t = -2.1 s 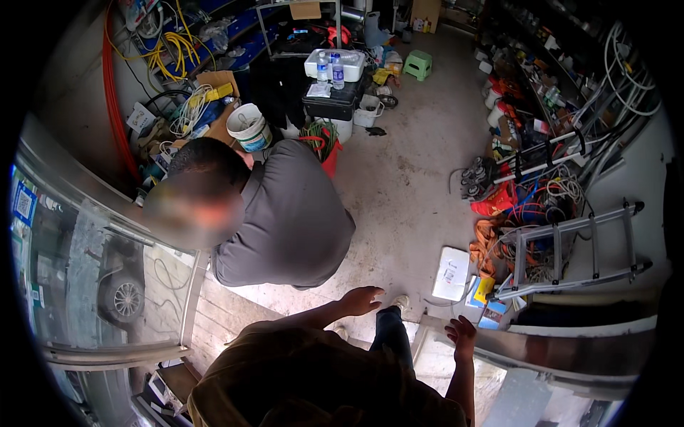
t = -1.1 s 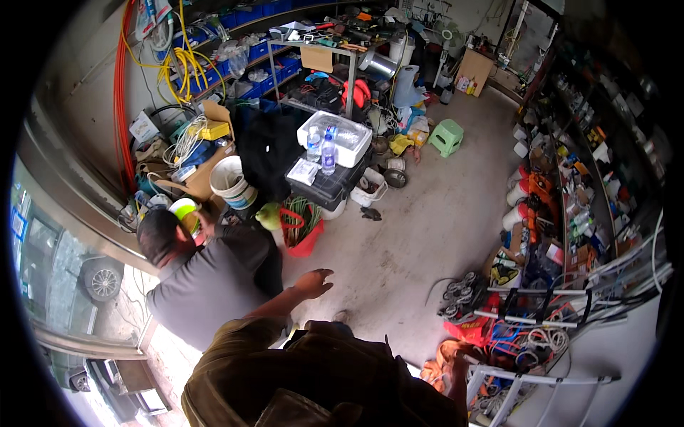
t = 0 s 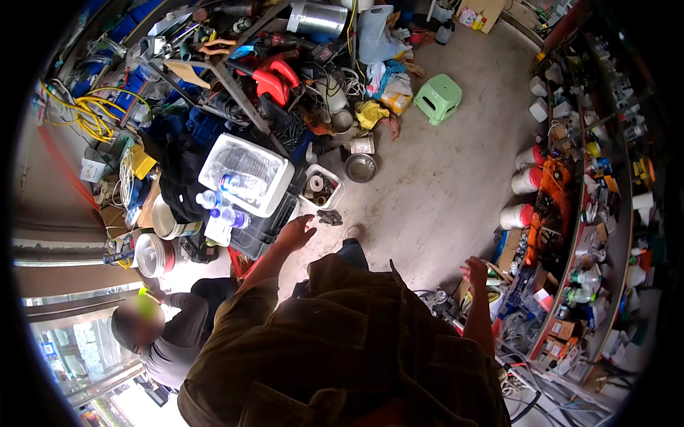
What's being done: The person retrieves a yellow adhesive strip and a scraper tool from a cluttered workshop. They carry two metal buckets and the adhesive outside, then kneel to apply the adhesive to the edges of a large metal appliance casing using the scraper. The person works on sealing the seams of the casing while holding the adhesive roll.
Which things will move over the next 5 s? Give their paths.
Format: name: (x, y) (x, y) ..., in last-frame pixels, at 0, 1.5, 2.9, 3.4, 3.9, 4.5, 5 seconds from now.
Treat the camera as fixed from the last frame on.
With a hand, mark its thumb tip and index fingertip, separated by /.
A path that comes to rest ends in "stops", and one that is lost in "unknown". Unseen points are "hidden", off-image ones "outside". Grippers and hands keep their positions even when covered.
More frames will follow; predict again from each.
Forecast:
white plastic bag with yellow tape: hidden hidden (598, 99) (598, 99) (598, 99) (598, 113) (606, 94)
left hand: (316, 230)/(314, 217) (404, 89)/(400, 91) (485, 19)/(483, 19) (500, 13)/(499, 12) (517, 21)/(516, 21) (533, 29)/(532, 28) (538, 36)/(537, 37)
right hand: (469, 261)/(470, 258) (540, 143)/(539, 147) (561, 88)/(561, 90) (561, 67)/(561, 71) (565, 94)/(565, 99) (589, 128)/(585, 132) (598, 109)/(599, 114)

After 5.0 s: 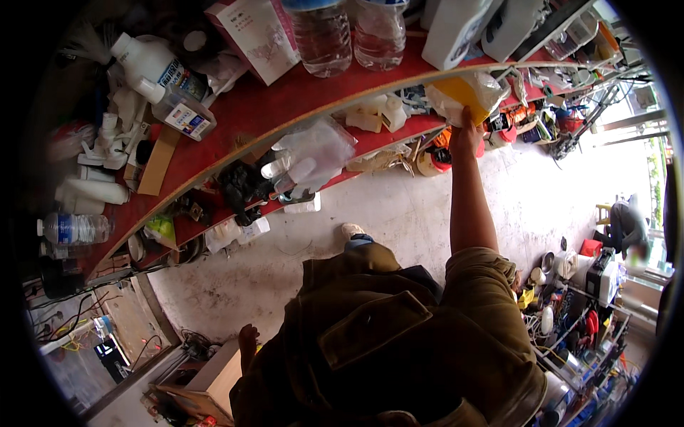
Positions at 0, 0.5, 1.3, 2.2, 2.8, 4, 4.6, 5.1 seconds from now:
white plastic bag with yellow tape: (467, 96) (421, 182) (552, 339) (629, 268) (638, 295) (601, 321) (605, 324) (604, 319)
left hand: (254, 328)/(252, 325) (248, 282)/(237, 267) (525, 289)/(539, 263) (602, 231)/(607, 230) (620, 272)/(623, 276) (625, 332)/(625, 336) (610, 322)/(607, 330) (578, 328)/(575, 338)
right hand: (466, 108)/(467, 101) (460, 201)/(461, 189) (520, 308)/(521, 302) (603, 272)/(600, 272) (612, 309)/(611, 306) (600, 332)/(597, 330) (599, 329)/(597, 326) (600, 301)/(594, 300)

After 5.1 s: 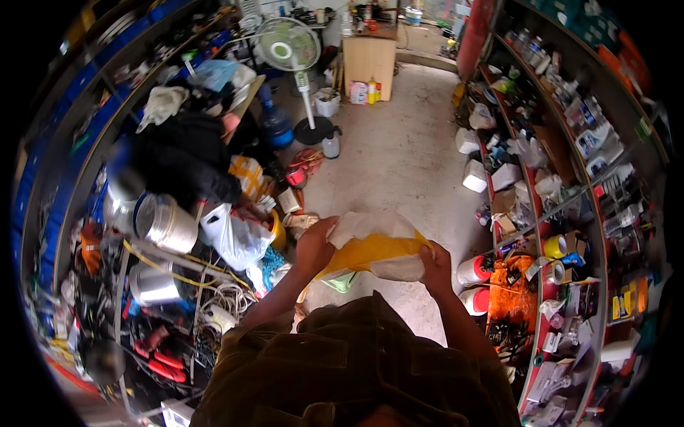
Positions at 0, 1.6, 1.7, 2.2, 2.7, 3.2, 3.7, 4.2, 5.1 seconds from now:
white plastic bag with yellow tape: (374, 248) (464, 60) (459, 50) (461, 40) (448, 22) (453, 21) (446, 14) (441, 19) (431, 34)
left hand: (332, 243)/(336, 220) (370, 108)/(368, 111) (381, 92)/(378, 95) (432, 39)/(430, 40) (412, 33)/(410, 34) (430, 17)/(430, 17) (418, 16)/(416, 17) (408, 23)/(406, 24) (402, 39)/(398, 40)
right hand: (418, 249)/(411, 251) (478, 60)/(478, 62) (472, 50)/(471, 52) (471, 40)/(471, 42) (457, 21)/(456, 23) (459, 19)/(459, 21) (452, 14)/(451, 15) (446, 15)/(449, 16) (437, 28)/(439, 30)

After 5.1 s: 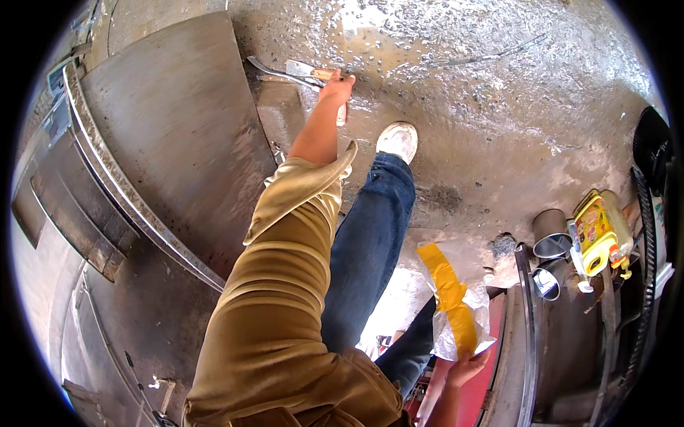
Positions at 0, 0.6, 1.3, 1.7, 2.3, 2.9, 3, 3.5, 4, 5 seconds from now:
white plastic bag with yellow tape: (456, 304) (453, 315) (473, 345) (498, 392) outside (144, 411) (139, 412) (126, 403) (123, 405) (112, 397)
wooden-handled scraper: (312, 72) (210, 111) (136, 226) (105, 271) (131, 368) (137, 352) (147, 345) (172, 349) (160, 330) (171, 350)
left hand: (353, 78)/(336, 69) (196, 161)/(195, 148) (153, 251)/(161, 248) (121, 292)/(122, 281) (146, 381)/(144, 376) (151, 362)/(149, 356) (160, 355)/(157, 348) (185, 355)/(181, 349) (169, 336)/(165, 331) (181, 353)/(178, 350)
right hand: (470, 351)/(483, 344) (469, 365)/(485, 352) (482, 394)/(503, 383) outside unknown

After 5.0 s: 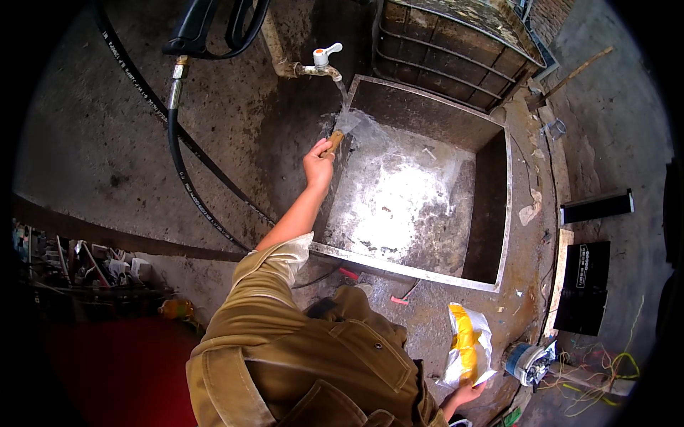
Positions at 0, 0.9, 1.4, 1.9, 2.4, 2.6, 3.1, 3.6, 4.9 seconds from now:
white plastic bag with yellow tape: (467, 345) (469, 344) (458, 353) (407, 366) (370, 381) (371, 388) (343, 388) (339, 358) (337, 347)
wooden-handled scraper: (340, 133) (396, 82) (379, 77) (442, 252) (458, 341) (386, 399) (319, 384) (322, 351) (329, 339)
metal bucket with dark interior: (341, 390) (341, 390) (341, 390) (341, 390) (341, 390) (341, 390) (341, 390) (341, 390) (317, 357)
left hand: (333, 155)/(332, 143) (370, 83)/(367, 69) (362, 61)/(364, 44) (443, 138)/(441, 137) (460, 324)/(464, 326) (397, 387)/(399, 390) (335, 380)/(330, 381) (347, 371)/(347, 370) (333, 368)/(335, 364)
right hand: (469, 382)/(484, 374) (472, 381)/(486, 373) (456, 387)/(465, 384) (392, 385)/(401, 390) (359, 393)/(360, 396) (359, 398)/(358, 397) (319, 385)/(317, 383) (323, 352)/(320, 350) (321, 341)/(317, 339)

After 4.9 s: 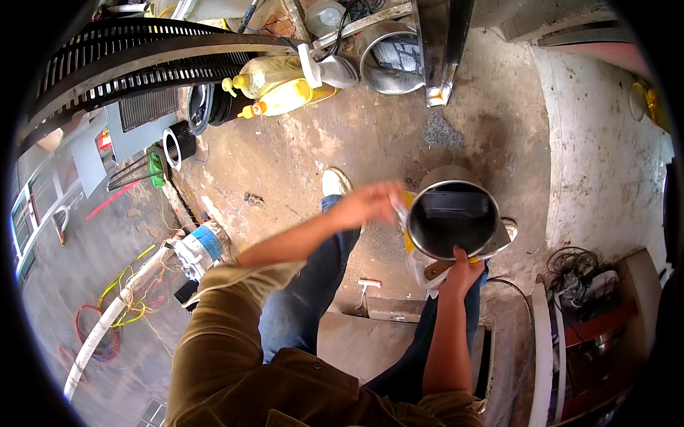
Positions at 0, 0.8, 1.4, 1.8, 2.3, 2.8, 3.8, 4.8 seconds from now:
white plastic bag with yellow tape: (413, 243) (403, 232) (407, 228) (406, 230) (414, 240) (527, 338) hidden hidden
wooden-handled scraper: (439, 268) (437, 267) (441, 264) (441, 265) (447, 273) (542, 373) hidden hidden
metal bucket with dark interior: (452, 217) (453, 215) (458, 210) (458, 210) (465, 221) (600, 352) hidden hidden
metal bucket with shiny interior: (392, 61) (385, 48) (387, 55) (384, 46) (356, 124) (340, 339) hidden hidden
left hand: (392, 191)/(394, 182) (380, 70)/(379, 75) (388, 76)/(384, 85) (370, 67)/(370, 71) (335, 145)/(338, 151) (302, 281)/(307, 280) unknown
right hand: (455, 248)/(467, 238) (453, 248)/(461, 240) (457, 243)/(465, 239) (456, 243)/(466, 238) (465, 254)/(474, 249) (569, 364)/(570, 354) unknown

